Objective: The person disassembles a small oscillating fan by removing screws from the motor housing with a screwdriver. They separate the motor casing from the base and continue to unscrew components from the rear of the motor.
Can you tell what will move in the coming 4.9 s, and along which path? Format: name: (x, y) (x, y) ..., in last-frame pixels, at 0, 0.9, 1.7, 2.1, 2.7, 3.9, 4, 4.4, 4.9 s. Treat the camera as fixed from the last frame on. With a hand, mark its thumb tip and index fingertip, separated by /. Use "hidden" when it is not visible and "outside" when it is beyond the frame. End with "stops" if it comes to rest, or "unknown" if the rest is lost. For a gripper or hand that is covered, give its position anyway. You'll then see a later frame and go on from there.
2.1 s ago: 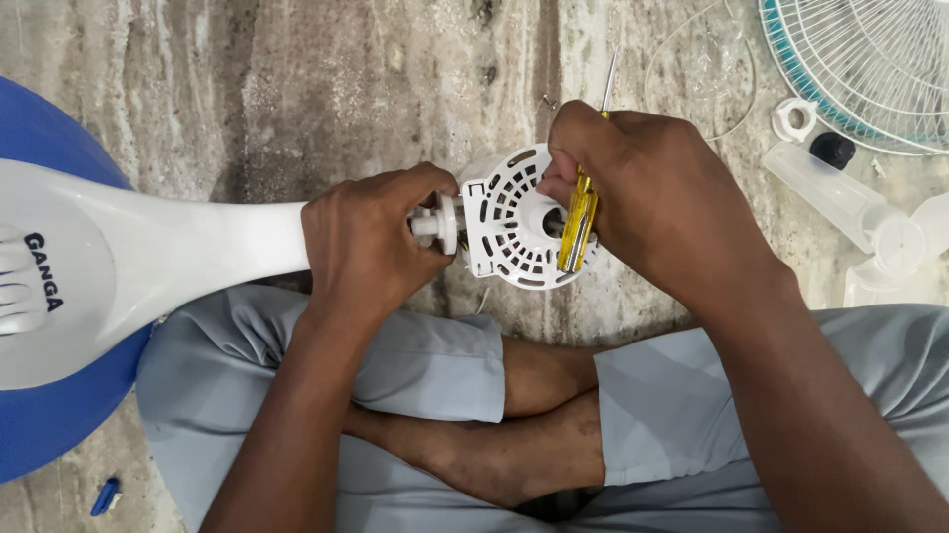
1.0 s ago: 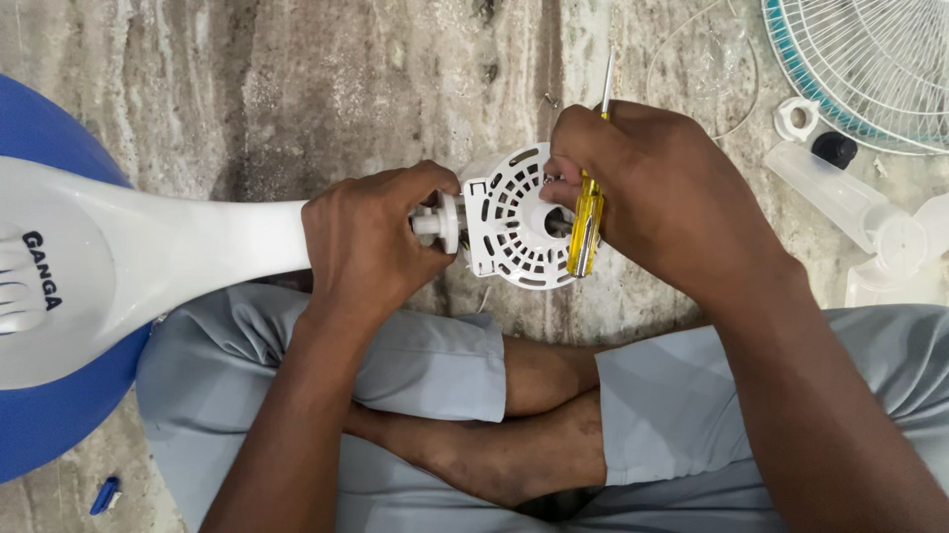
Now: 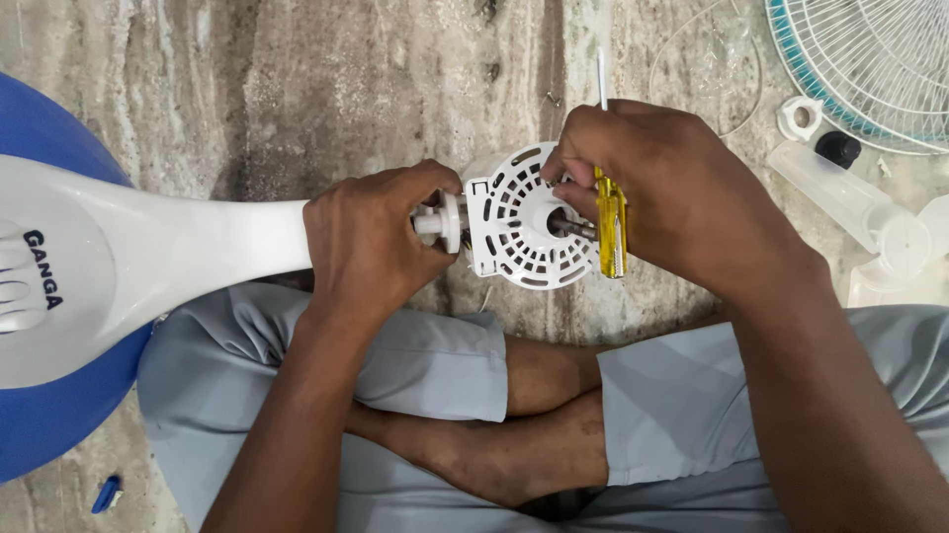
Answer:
right hand: (554, 194)/(582, 177) (563, 193)/(592, 178) (551, 194)/(592, 169) (550, 194)/(591, 174) (543, 193)/(588, 177) (551, 186)/(595, 168) (549, 186)/(594, 170) (555, 184)/(601, 170) (562, 184)/(606, 170)

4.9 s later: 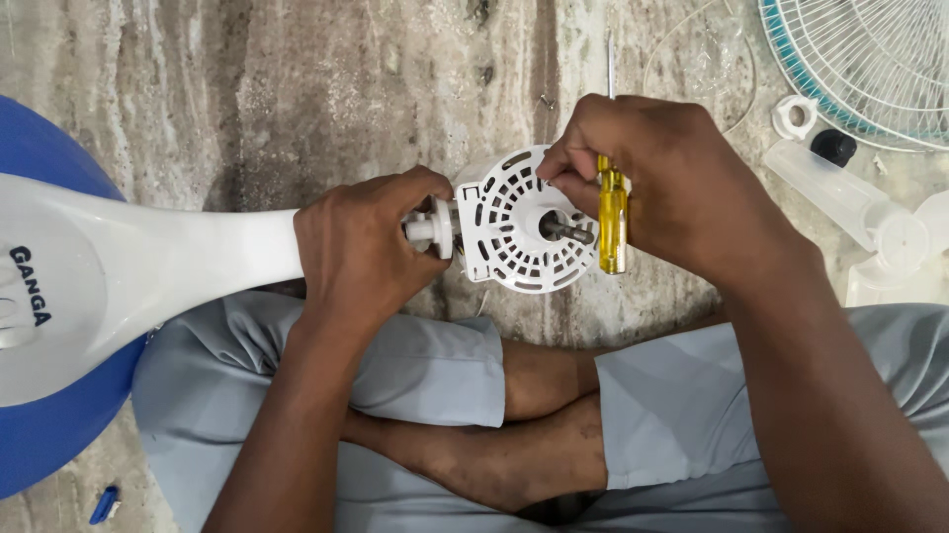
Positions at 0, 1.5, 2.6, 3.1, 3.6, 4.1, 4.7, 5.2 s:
yellow-handled screwdriver: (611, 178) (601, 188) (593, 187) stops
right hand: (552, 188)/(596, 173) (558, 197)/(585, 176) (564, 188)/(574, 176) (557, 192)/(571, 173) (547, 190)/(579, 169) (554, 186)/(587, 171) (543, 188)/(578, 165) (540, 197)/(581, 164)

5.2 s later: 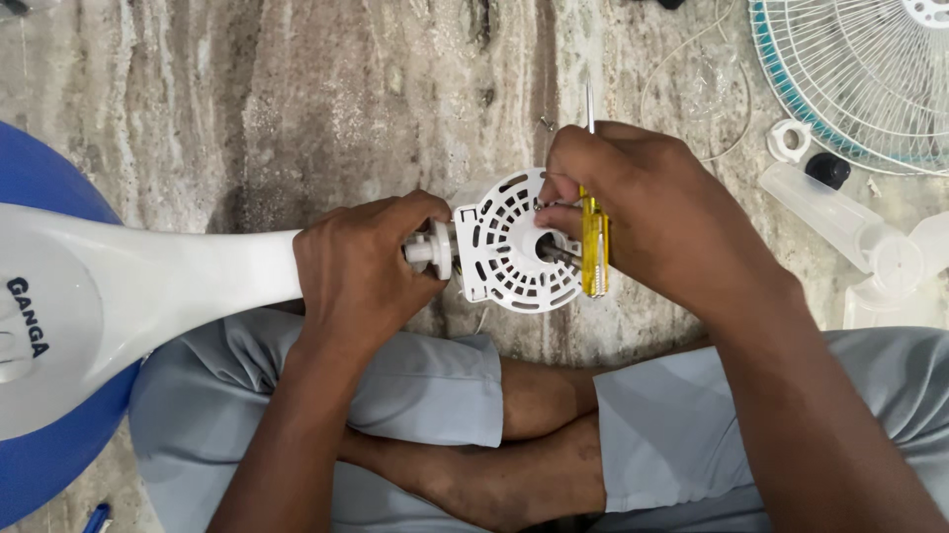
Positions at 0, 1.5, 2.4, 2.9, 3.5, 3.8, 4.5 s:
yellow-handled screwdriver: (592, 209) (591, 207) (593, 204) (603, 199) (628, 182) (608, 196) (596, 204)
right hand: (537, 222)/(576, 192) (555, 208)/(583, 195) (547, 208)/(581, 191) (548, 213)/(588, 189) (562, 194)/(608, 179) (554, 210)/(597, 185) (552, 211)/(583, 189)

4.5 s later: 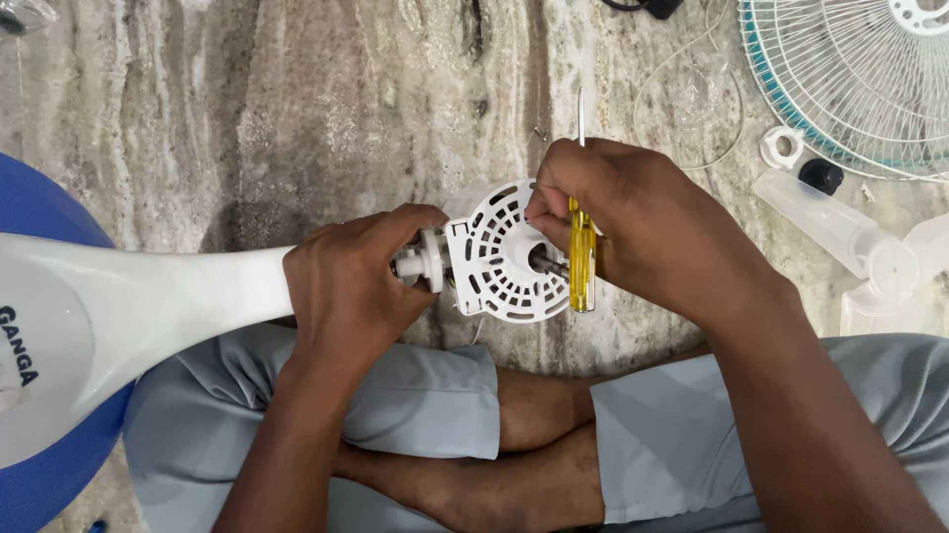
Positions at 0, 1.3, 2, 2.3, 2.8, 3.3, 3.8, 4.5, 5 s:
yellow-handled screwdriver: (581, 218) (583, 219) (581, 216) (585, 213) (659, 149) (601, 211) (594, 217) stops
right hand: (538, 225)/(567, 203) (538, 230)/(570, 208) (546, 220)/(569, 204) (537, 226)/(572, 204) (593, 152)/(578, 153) (569, 229)/(585, 194) (566, 237)/(582, 213) (576, 234)/(584, 218) (564, 242)/(580, 216)

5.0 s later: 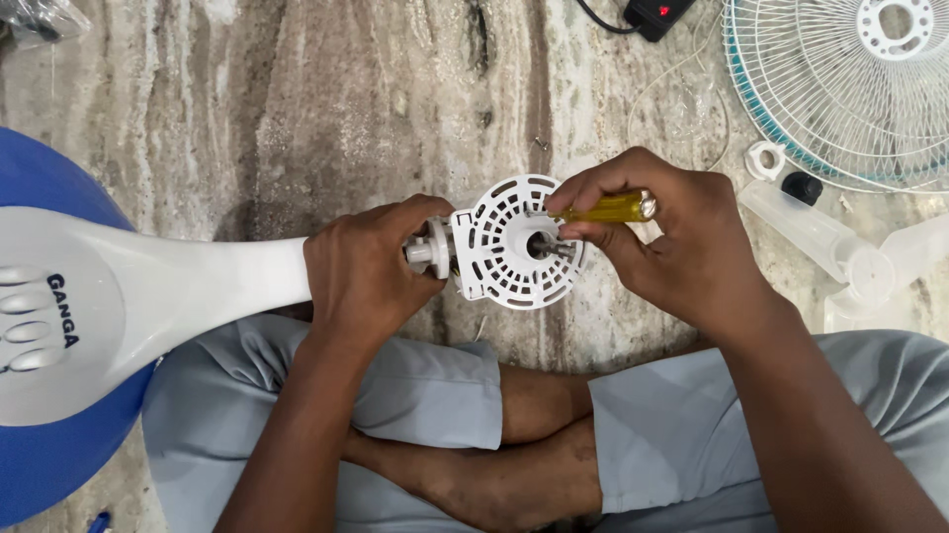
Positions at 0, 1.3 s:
yellow-handled screwdriver: (596, 210) (574, 195)
right hand: (567, 230)/(581, 205) (571, 194)/(561, 137)

